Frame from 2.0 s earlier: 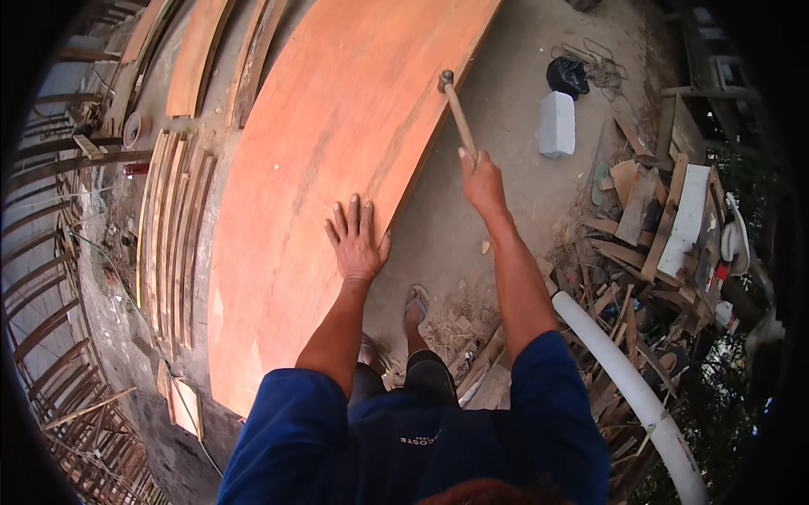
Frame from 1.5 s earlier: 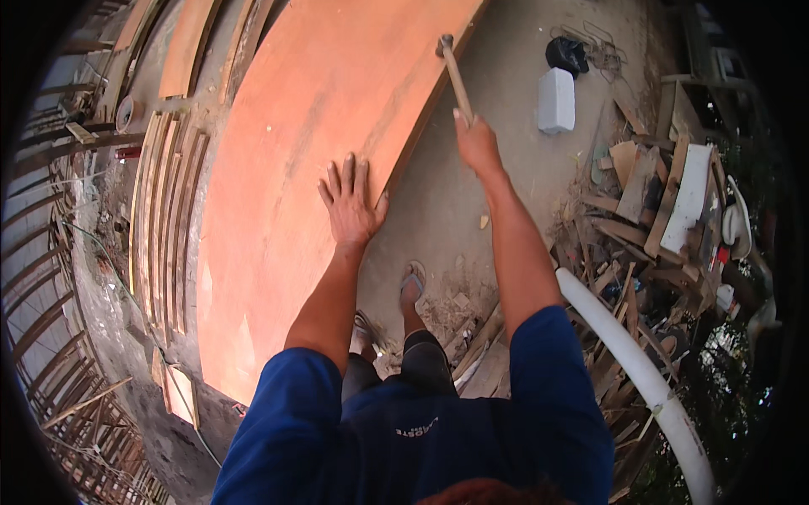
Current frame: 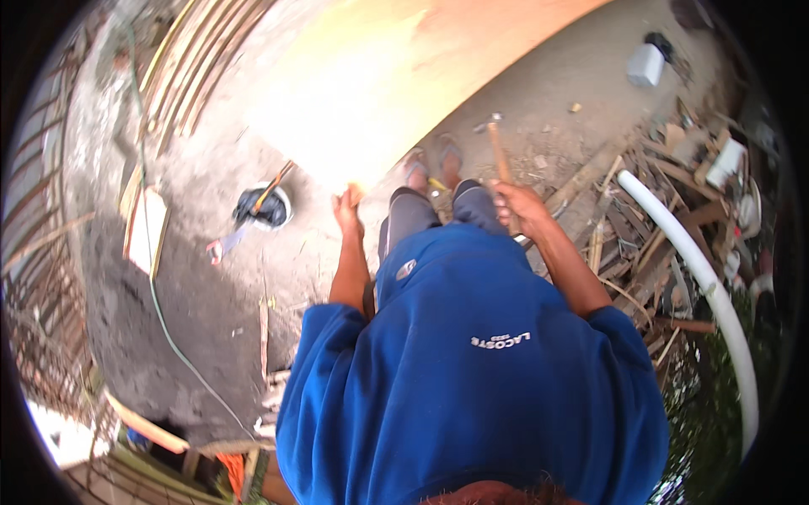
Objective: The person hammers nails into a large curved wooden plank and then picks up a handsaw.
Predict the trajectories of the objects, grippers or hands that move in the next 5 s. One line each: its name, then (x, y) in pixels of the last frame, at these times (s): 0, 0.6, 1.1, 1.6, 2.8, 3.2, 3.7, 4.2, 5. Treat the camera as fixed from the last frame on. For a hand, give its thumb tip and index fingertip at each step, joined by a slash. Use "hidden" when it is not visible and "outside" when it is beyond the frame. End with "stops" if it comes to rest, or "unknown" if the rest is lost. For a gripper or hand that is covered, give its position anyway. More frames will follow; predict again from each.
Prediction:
hammer with wooden handle: (502, 164) (444, 125) (449, 134) (441, 78) (398, 72) stops
large orange plywood sheet: (442, 32) (448, 17) (431, 22) (435, 18) outside outside outside (484, 13) outside
left hand: (343, 187)/(346, 186) (330, 188)/(333, 189) (327, 185)/(334, 183) (320, 173)/(327, 171) (292, 147)/(316, 157) (308, 144)/(321, 154) (314, 136)/(327, 152) (306, 149)/(318, 160) (308, 143)/(319, 156)
right hand: (493, 181)/(499, 192) (426, 122)/(420, 131) (427, 132)/(420, 141) (420, 110)/(437, 99) (355, 168)/(341, 165) (346, 167)/(341, 172) (375, 175)/(354, 176) (361, 173)/(349, 163) (358, 174)/(342, 168)

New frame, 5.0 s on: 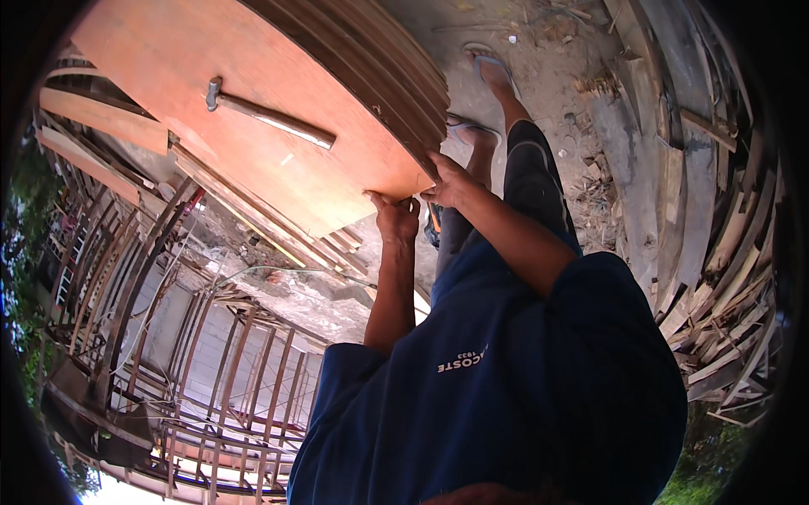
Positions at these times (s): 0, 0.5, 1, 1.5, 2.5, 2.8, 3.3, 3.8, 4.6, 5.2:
hammer with wooden handle: (269, 116) (269, 116) (269, 116) (269, 116) (269, 116) (269, 116) (269, 116) (257, 113) outside outside
large orange plywood sheet: (190, 63) (181, 58) (188, 58) (195, 59) (196, 59) (207, 66) (239, 84) (215, 57) (199, 48) (201, 47)
left hand: (363, 193)/(388, 180) (368, 191)/(397, 179) (396, 192)/(389, 200) (361, 203)/(394, 187) (358, 205)/(392, 202) (363, 206)/(401, 204) (371, 207)/(407, 204) (367, 196)/(410, 191) stops
right hand: (422, 148)/(410, 161) (425, 146)/(413, 171) (434, 148)/(422, 162) (440, 147)/(427, 169) (438, 150)/(430, 176) (442, 152)/(433, 176) (441, 146)/(438, 176) (311, 140)/(289, 110) outside outside

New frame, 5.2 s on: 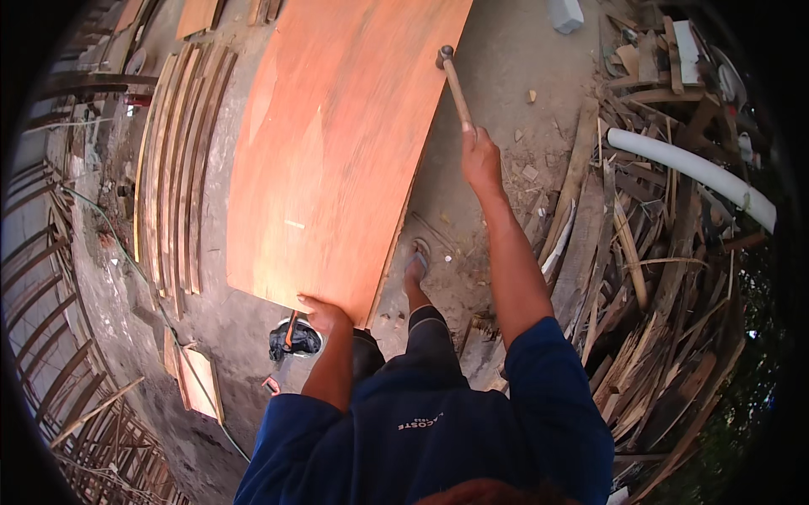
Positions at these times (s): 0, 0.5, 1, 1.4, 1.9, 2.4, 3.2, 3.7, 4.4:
hammer with wooden handle: (458, 97) (459, 96) (440, 312) (403, 362) (389, 348) (374, 347) (363, 366) (368, 345) (376, 335)
large orange plywood sheet: (358, 76) (361, 73) (329, 104) (357, 47) stops
left hand: (299, 295)/(323, 312) (299, 289)/(324, 303) (303, 292)/(325, 307) (366, 295)/(374, 278) (370, 288)/(372, 279) (370, 291)/(373, 284) (376, 295)/(379, 283) stops
right hand: (466, 126)/(471, 134) (467, 125)/(476, 135) (427, 340)/(426, 345) (396, 384)/(393, 375) (381, 374)/(378, 368) (360, 371)/(358, 368) (363, 381)/(373, 379) (372, 365)/(387, 368) (381, 358)/(398, 361)

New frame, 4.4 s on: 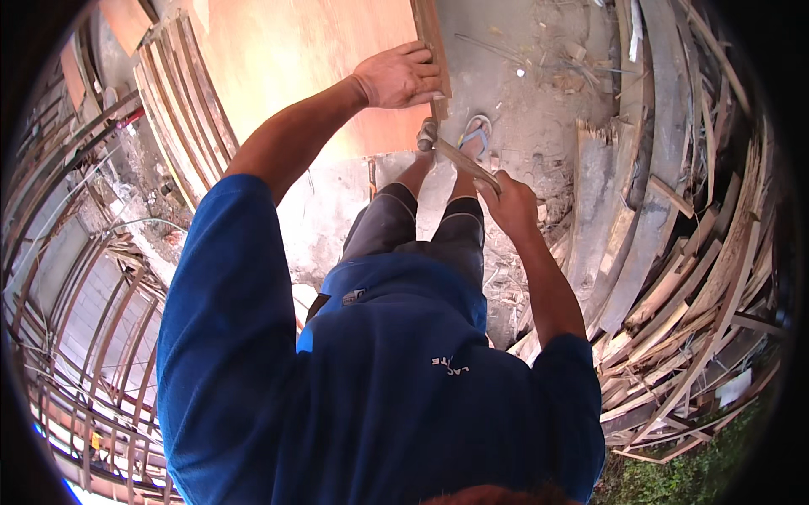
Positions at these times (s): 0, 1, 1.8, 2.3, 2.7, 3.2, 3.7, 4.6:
hammer with wooden handle: (460, 160) (460, 185) (500, 166) (475, 112) (415, 76) (421, 84) (399, 119) (366, 95)
left hand: (436, 97)/(437, 83) (427, 71)/(439, 50) (392, 176)/(384, 162) (377, 254)/(379, 253) (327, 194)/(334, 189) (291, 158)/(325, 143) (286, 152)/(300, 134) (292, 171)/(319, 172)
right hand: (476, 189)/(500, 188) (476, 198)/(494, 193) (512, 195)/(526, 194) (514, 163)/(508, 126) (459, 116)/(439, 72) (440, 129)/(460, 112) (369, 126)/(378, 141) (353, 102)/(360, 115)

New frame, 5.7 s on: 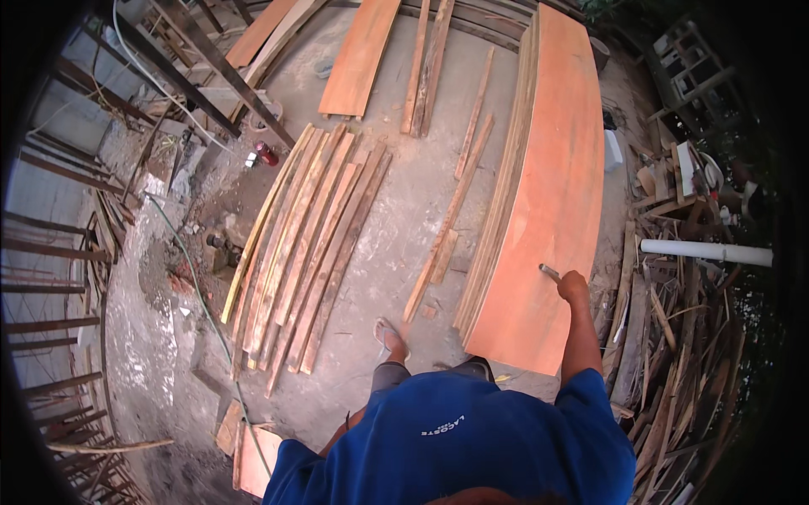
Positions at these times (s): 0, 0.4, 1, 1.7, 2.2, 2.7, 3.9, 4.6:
hammer with wooden handle: (555, 276) (545, 275) (550, 271) (534, 196) (538, 181) (542, 167) (548, 28) (538, 38)
left hand: (348, 391)/(354, 396) (322, 376)/(328, 381) (299, 311)/(299, 314) (344, 178)/(342, 189) (351, 145)/(345, 153) (425, 56)/(422, 60) (423, 25)/(418, 31) (437, 11)/(432, 16)
right hand: (561, 283)/(566, 283) (549, 283)/(553, 284) (554, 273)/(562, 281) (540, 212)/(543, 213) (550, 187)/(547, 191) (552, 169)/(554, 172) (539, 27)/(535, 34) (531, 37)/(528, 44)

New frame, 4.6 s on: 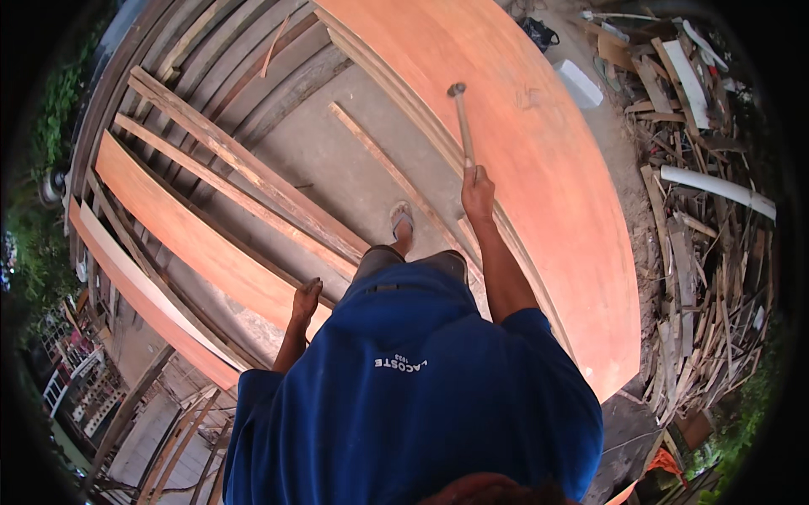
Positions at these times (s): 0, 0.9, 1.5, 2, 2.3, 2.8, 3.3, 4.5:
hammer with wooden handle: (465, 134) (463, 147) (469, 206) (508, 317) (504, 336) (495, 318) (538, 300) (533, 280)
left hand: (321, 284)/(318, 280) (320, 281)/(319, 277) (327, 285)/(324, 286) (352, 179)/(350, 175) (397, 178)/(393, 171) (445, 190)/(440, 181) (498, 227)/(526, 210) (511, 227)/(541, 223)
right hand: (466, 168)/(471, 178) (467, 170)/(471, 178) (478, 238)/(473, 243) (493, 333)/(476, 340) (490, 346)/(470, 348) (483, 333)/(463, 337) (526, 323)/(507, 325) (512, 294)/(499, 296)

